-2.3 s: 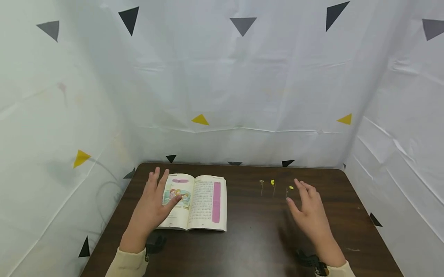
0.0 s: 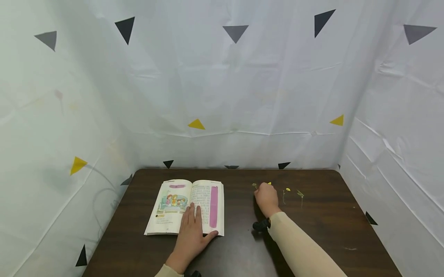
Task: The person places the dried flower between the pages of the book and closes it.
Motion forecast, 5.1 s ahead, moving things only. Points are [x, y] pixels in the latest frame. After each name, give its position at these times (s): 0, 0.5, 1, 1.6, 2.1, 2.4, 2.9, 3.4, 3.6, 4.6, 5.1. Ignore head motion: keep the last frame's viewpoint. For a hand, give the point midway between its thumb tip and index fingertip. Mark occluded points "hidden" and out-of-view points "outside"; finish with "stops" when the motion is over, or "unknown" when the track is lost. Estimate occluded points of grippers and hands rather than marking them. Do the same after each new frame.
dried flower with brownish head: [255, 186] [256, 187] [256, 187] [249, 185] [199, 195] [194, 197] [189, 203] [189, 203] [189, 203] hidden hidden
left hand: [210, 215] [209, 214] [203, 216] [200, 219] [201, 221] [201, 222] [201, 221] [200, 221] [200, 221] [217, 231] [208, 224]
right hand: [259, 191] [259, 192] [258, 192] [251, 185] [205, 195] [198, 197] [207, 200] [218, 202] [218, 203] [211, 204] [219, 206]

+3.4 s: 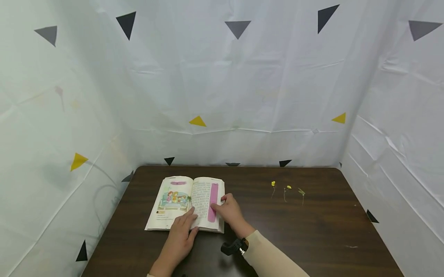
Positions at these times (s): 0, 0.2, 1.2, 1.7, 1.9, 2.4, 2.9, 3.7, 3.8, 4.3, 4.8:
dried flower with yellow blossoms: [273, 187] [273, 187] [273, 187] [273, 187] [273, 187] [273, 187] [275, 187] [270, 188] [269, 187] [266, 189] [264, 190]
left hand: [201, 218] [201, 218] [218, 228] [209, 221] [208, 220] [205, 215] [208, 216] stops
right hand: [219, 199] [219, 201] [212, 201] [220, 203] [233, 200] [269, 194] [274, 189] [271, 189] [271, 187] [267, 187] [267, 191]

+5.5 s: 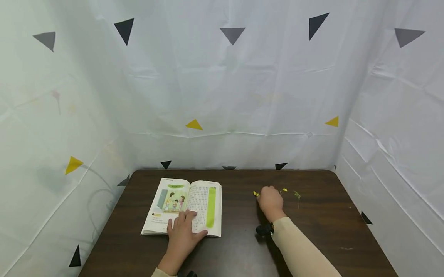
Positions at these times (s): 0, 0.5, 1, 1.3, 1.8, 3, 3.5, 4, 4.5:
dried flower with yellow blossoms: [256, 194] [260, 190] [227, 190] [201, 196] [191, 198] [187, 199] hidden hidden hidden
left hand: [205, 219] [204, 218] [205, 218] [205, 220] [204, 219] [202, 218] [186, 209] [180, 216] [180, 211]
right hand: [260, 195] [262, 194] [231, 192] [206, 194] [197, 196] [220, 199] [213, 210] [212, 211] [213, 214]

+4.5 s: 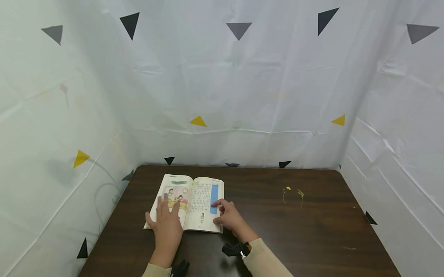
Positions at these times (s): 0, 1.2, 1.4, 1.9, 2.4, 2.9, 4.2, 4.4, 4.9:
forked dried flower with yellow bud: [285, 192] [285, 192] [285, 191] [281, 190] [277, 190] [273, 189] [218, 188] [210, 186] [199, 183]
left hand: [183, 207] [210, 213] [210, 212] unknown
right hand: [215, 211] [284, 201] [284, 200] [282, 194] [280, 194] [279, 195] [218, 197] [209, 195] [201, 193]

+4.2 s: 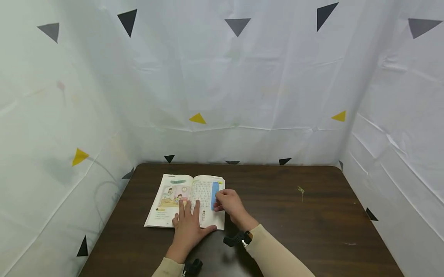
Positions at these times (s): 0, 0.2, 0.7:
forked dried flower with yellow bud: [219, 185] [210, 184] [199, 181]
right hand: [218, 195] [209, 193] [201, 191]

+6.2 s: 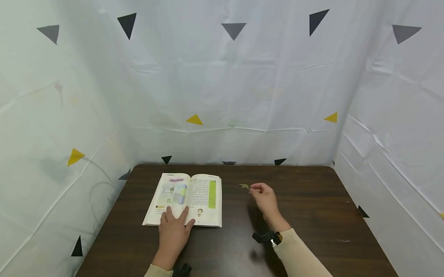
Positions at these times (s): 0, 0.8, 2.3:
illustrated paperback book: [187, 200] [190, 201] [199, 200]
dried green flower sprig: [246, 186] [195, 190] hidden
right hand: [251, 186] [200, 194] [215, 188]

